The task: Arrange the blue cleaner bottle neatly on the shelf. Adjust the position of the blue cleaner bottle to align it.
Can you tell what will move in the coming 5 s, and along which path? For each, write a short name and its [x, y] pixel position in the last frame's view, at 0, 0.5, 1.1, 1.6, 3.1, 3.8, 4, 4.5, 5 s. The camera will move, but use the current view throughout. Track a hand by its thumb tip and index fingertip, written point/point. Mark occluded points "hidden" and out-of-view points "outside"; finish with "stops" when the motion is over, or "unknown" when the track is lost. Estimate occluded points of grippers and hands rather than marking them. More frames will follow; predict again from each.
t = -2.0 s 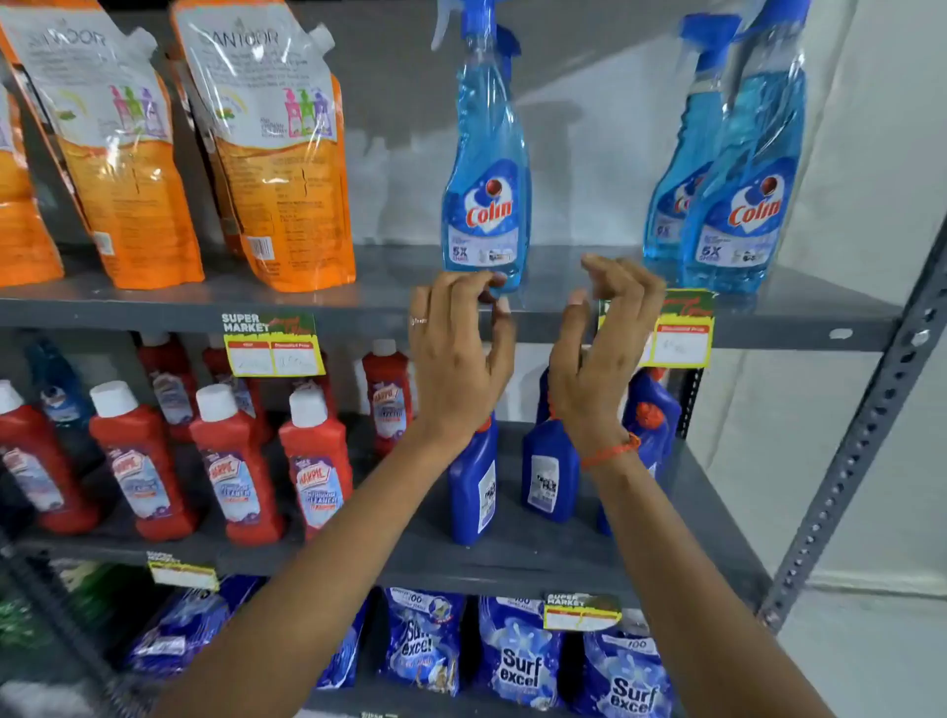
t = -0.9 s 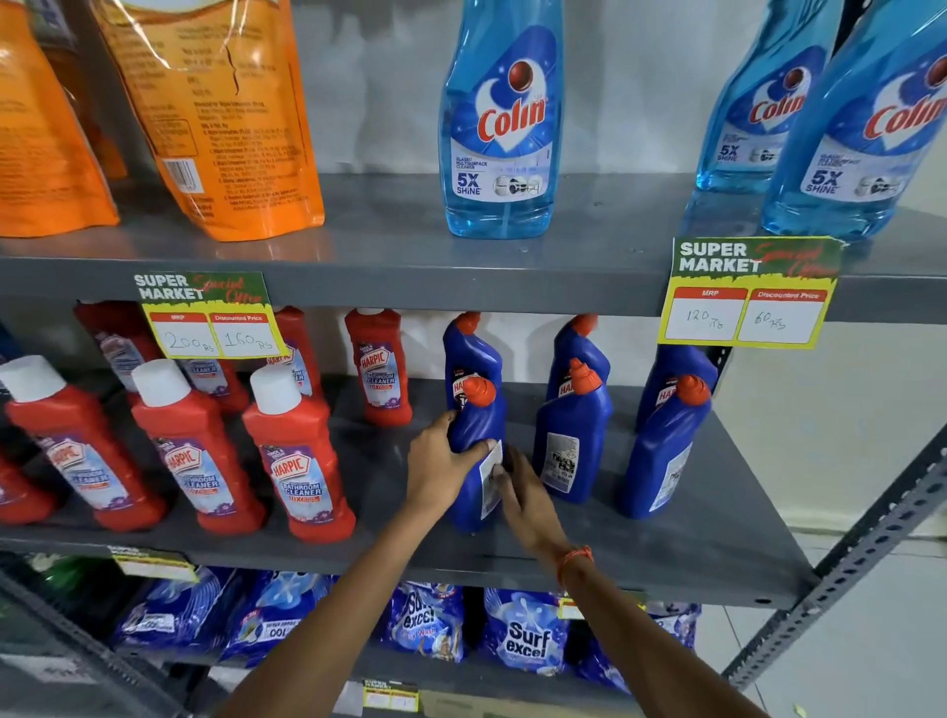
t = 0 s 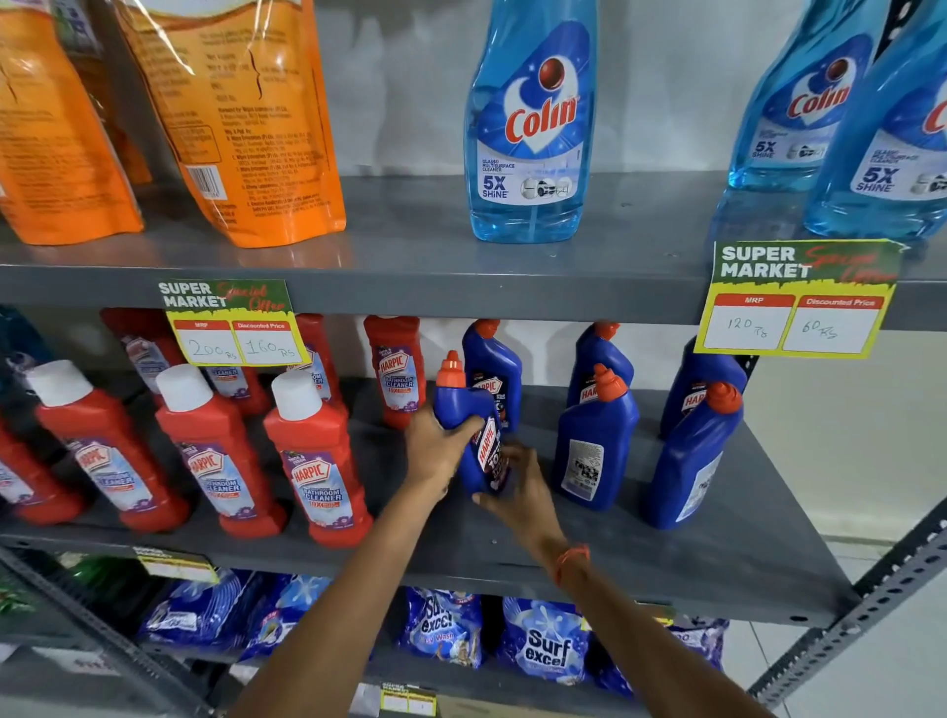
blue Harpic bottle with orange cap: [692, 459] [692, 459] [692, 459] [692, 459] [692, 459] [700, 458] [698, 458] [725, 449] [735, 456]
left hand: [478, 421]/[469, 406] [477, 435]/[473, 402] [521, 435]/[466, 364] [586, 440]/[582, 395] [594, 432]/[584, 392] [710, 460]/[680, 429] [716, 462]/[684, 435] [765, 446]/[707, 421] [744, 460]/[724, 433]
right hand: [471, 503]/[498, 457] [485, 490]/[504, 448] [546, 461]/[578, 425] [585, 465]/[616, 440] [597, 477]/[632, 440] [706, 479]/[727, 451] [687, 495]/[699, 458] [710, 495]/[727, 465] [729, 497]/[756, 455]

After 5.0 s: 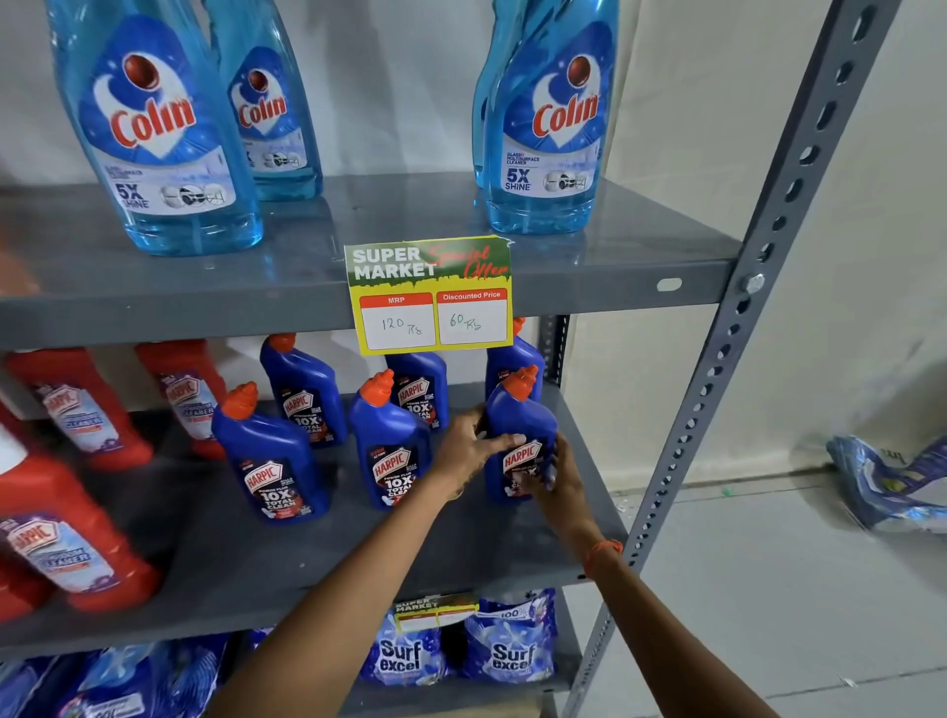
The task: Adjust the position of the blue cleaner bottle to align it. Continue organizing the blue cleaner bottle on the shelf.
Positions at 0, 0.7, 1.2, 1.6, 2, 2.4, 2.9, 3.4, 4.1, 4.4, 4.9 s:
blue Harpic bottle with orange cap: [271, 462] [271, 462] [271, 462] [271, 462] [271, 462] [271, 462] [271, 462] [271, 462] [265, 461] [254, 489] [233, 521]
blue Harpic bottle with orange cap: [391, 447] [391, 447] [391, 447] [391, 447] [391, 447] [393, 453] [409, 502] [396, 507] stops
blue Harpic bottle with orange cap: [519, 438] [524, 446] [551, 488] stops
left hand: [521, 442]/[509, 418] [509, 478]/[500, 460] [531, 526]/[521, 501] [517, 498]/[490, 450] [382, 453]/[336, 412] [386, 463]/[381, 451] [399, 511]/[394, 491] [340, 453]/[307, 400] [244, 461]/[251, 443] [230, 493]/[243, 479] [212, 519]/[227, 505]
right hand: [521, 477]/[545, 433] [555, 475]/[546, 453] [583, 519]/[572, 493] [564, 482]/[598, 439] [416, 439]/[442, 410] [410, 455]/[418, 442] [429, 504]/[442, 484] [377, 441]/[418, 394] [281, 461]/[306, 433] [276, 493]/[299, 466] [262, 523]/[295, 486]

